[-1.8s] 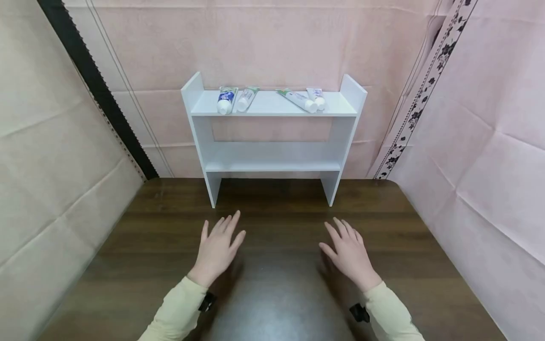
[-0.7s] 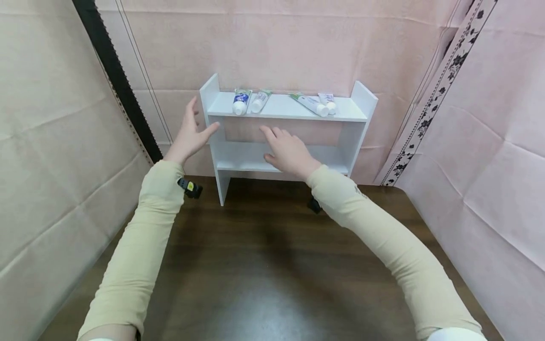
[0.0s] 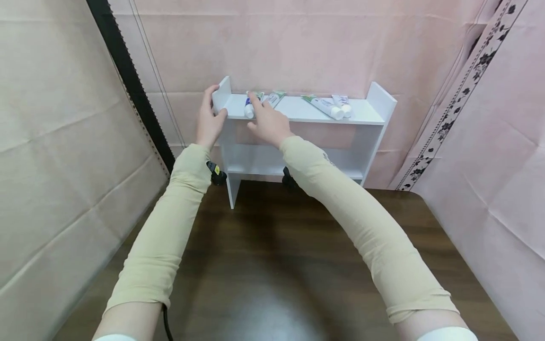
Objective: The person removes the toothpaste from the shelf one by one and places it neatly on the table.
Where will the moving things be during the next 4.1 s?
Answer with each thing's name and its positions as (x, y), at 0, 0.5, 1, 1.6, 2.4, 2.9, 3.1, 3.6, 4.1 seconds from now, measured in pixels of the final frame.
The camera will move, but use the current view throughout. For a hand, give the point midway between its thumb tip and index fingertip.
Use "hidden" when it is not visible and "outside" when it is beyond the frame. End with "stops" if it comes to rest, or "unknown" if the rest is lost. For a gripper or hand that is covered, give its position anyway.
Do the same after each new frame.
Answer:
blue and green Crest toothpaste tube: (250, 103) (247, 111) (249, 116) (250, 149) (260, 229) (258, 244) (258, 245) (258, 250) (257, 251)
right hand: (247, 109) (240, 112) (242, 121) (248, 155) (254, 232) (250, 256) (250, 261) (253, 258) (260, 124)

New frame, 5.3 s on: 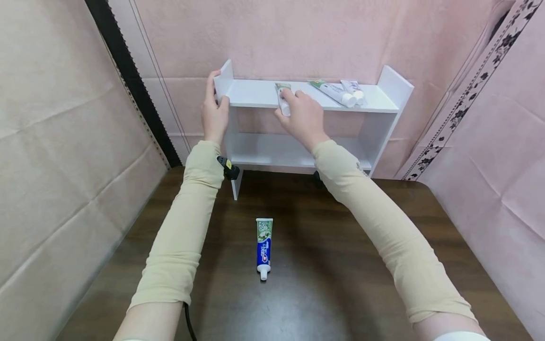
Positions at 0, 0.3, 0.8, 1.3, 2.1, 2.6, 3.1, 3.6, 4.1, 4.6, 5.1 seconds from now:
white toothpaste tube with green end: (284, 99) (292, 108) (300, 162) (301, 231) (303, 241) stops
white toothpaste tube with green end: (334, 93) (334, 93) (334, 93) (334, 93) (334, 93) (334, 93) (330, 98) (333, 101) (338, 108) (341, 127) (343, 205)
right hand: (278, 103) (287, 114) (298, 168) (298, 237) (294, 246) (328, 116) (333, 102) (329, 102) (333, 109) (337, 137) (342, 207)

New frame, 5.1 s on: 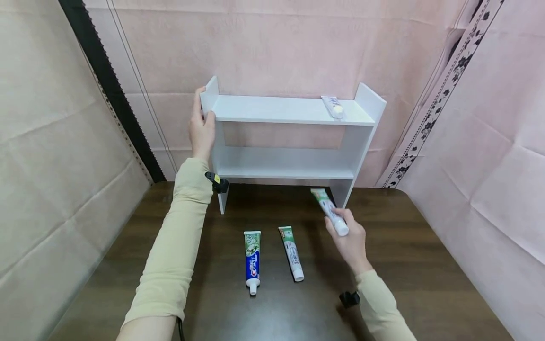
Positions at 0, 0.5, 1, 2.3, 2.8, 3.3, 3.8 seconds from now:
white toothpaste tube with green end: (330, 211) (329, 236) (326, 243) stops
white toothpaste tube with purple print: (334, 107) (334, 107) (334, 107) (340, 115) (349, 127) (344, 204) (354, 234)
right hand: (328, 214) (328, 240) (327, 247) (335, 116) (346, 129) (344, 206) (353, 237)

